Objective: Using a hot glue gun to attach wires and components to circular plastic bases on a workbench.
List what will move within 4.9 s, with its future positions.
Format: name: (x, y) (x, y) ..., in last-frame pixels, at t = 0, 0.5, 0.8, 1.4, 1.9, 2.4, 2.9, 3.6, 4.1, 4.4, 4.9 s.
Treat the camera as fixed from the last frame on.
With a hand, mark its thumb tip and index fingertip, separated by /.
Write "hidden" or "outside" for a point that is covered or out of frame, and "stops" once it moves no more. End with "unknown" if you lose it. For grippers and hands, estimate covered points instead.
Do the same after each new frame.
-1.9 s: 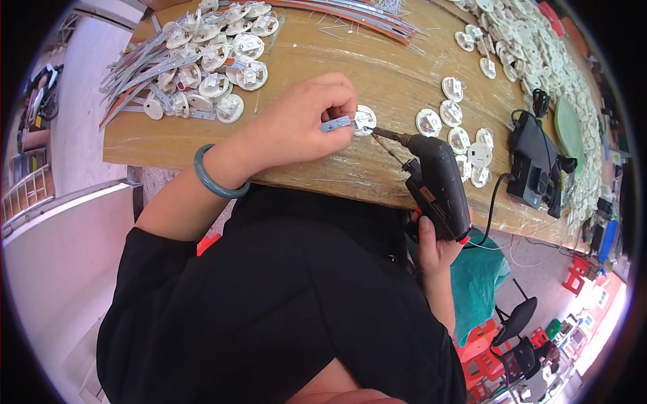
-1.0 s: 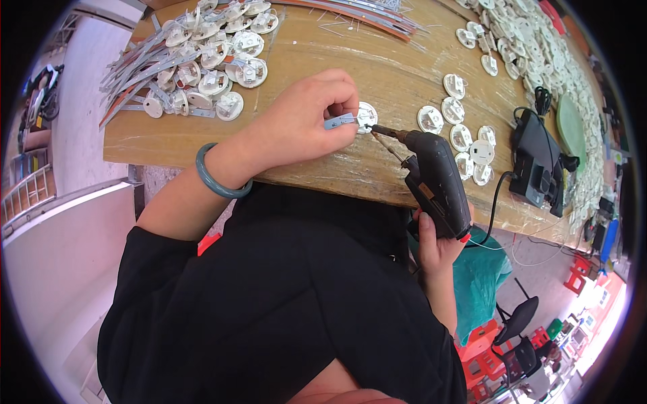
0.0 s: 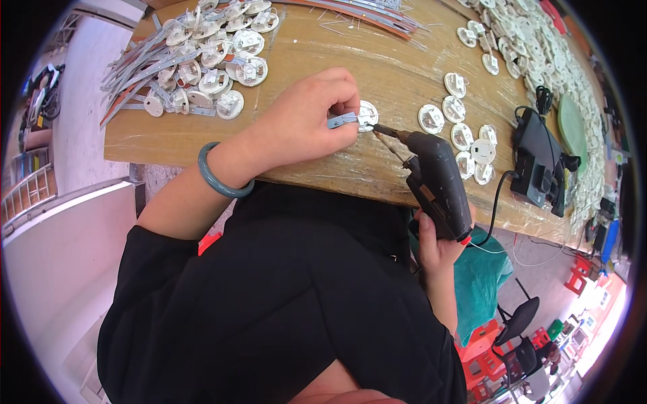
black soldering gun with red trigger: (439, 183) (438, 182) (437, 182) (441, 184) (431, 188) (435, 188) (432, 187) (446, 183) (440, 184) (438, 185) (467, 184)

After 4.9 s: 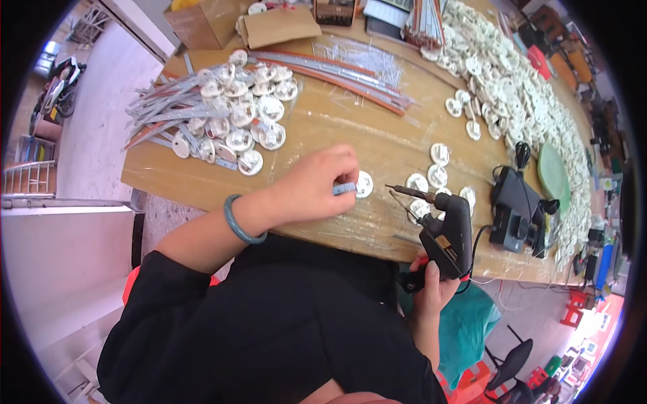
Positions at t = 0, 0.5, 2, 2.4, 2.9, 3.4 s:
black soldering gun with red trigger: (448, 237) (466, 223) (451, 222) (442, 222) (448, 225) (451, 222)
long thin LED strip: (343, 188) (343, 181) (335, 164) (341, 171) (278, 167) (267, 170)
left hand: (349, 191)/(343, 182) (354, 192)/(352, 182) (350, 171)/(346, 166) (355, 180)/(356, 174) (361, 173)/(362, 164) (356, 179)/(354, 173)
right hand: (429, 262)/(435, 242) (447, 249)/(447, 232) (433, 251)/(430, 233) (421, 250)/(420, 234) (429, 253)/(431, 233) (432, 249)/(432, 233)

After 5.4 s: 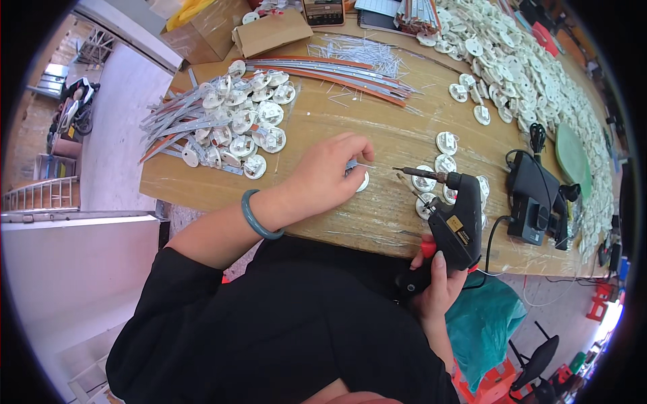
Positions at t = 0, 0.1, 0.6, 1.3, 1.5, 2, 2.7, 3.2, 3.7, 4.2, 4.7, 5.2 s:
black soldering gun with red trigger: (457, 224) (457, 224) (459, 226) (451, 227) (450, 225) (447, 225) (432, 219) (427, 218) (428, 218) (426, 218) (436, 221) (448, 219)
long thin LED strip: (350, 166) (350, 164) (338, 172) (343, 172) (345, 170) (341, 169) (348, 170) stops
left hand: (365, 172)/(364, 161) (365, 173)/(363, 157) (350, 177)/(352, 166) (361, 180)/(359, 174) (361, 177)/(360, 172) (359, 176)/(355, 171) (357, 173)/(353, 167) (357, 173)/(354, 167) (357, 174)/(354, 167) (357, 173)/(353, 167) (356, 173)/(354, 168) (362, 176)/(357, 164)
right hand: (435, 255)/(433, 239) (436, 255)/(435, 238) (438, 256)/(443, 234) (429, 258)/(427, 240) (428, 258)/(426, 239) (427, 258)/(426, 239) (409, 256)/(425, 232) (406, 255)/(423, 231) (405, 255)/(423, 230) (404, 254)/(421, 229) (410, 254)/(429, 229) (423, 249)/(428, 232)

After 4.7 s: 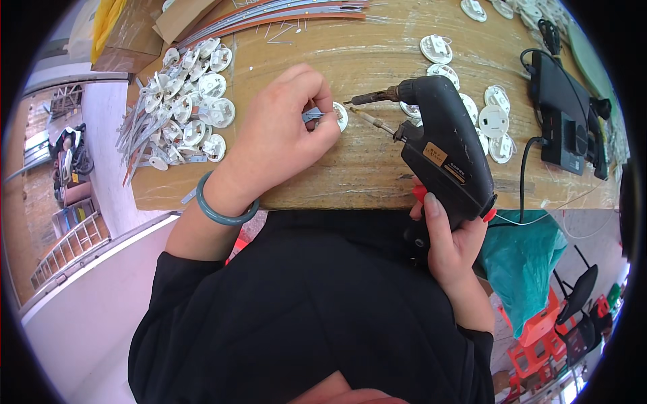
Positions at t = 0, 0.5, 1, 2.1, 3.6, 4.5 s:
black soldering gun with red trigger: (448, 154) (462, 150) (521, 154) (547, 154) (495, 107) (481, 118)
long thin LED strip: hidden hidden hidden (289, 2) (333, 169) (238, 167)
left hand: (325, 116)/(318, 111) (334, 117)/(322, 105) (190, 104)/(177, 74) outside (368, 187)/(371, 149) (333, 134)/(330, 126)
right hand: (421, 202)/(440, 165) (436, 196)/(440, 171) (495, 195)/(494, 163) (528, 192)/(516, 159) (416, 162)/(456, 106) (425, 160)/(456, 119)

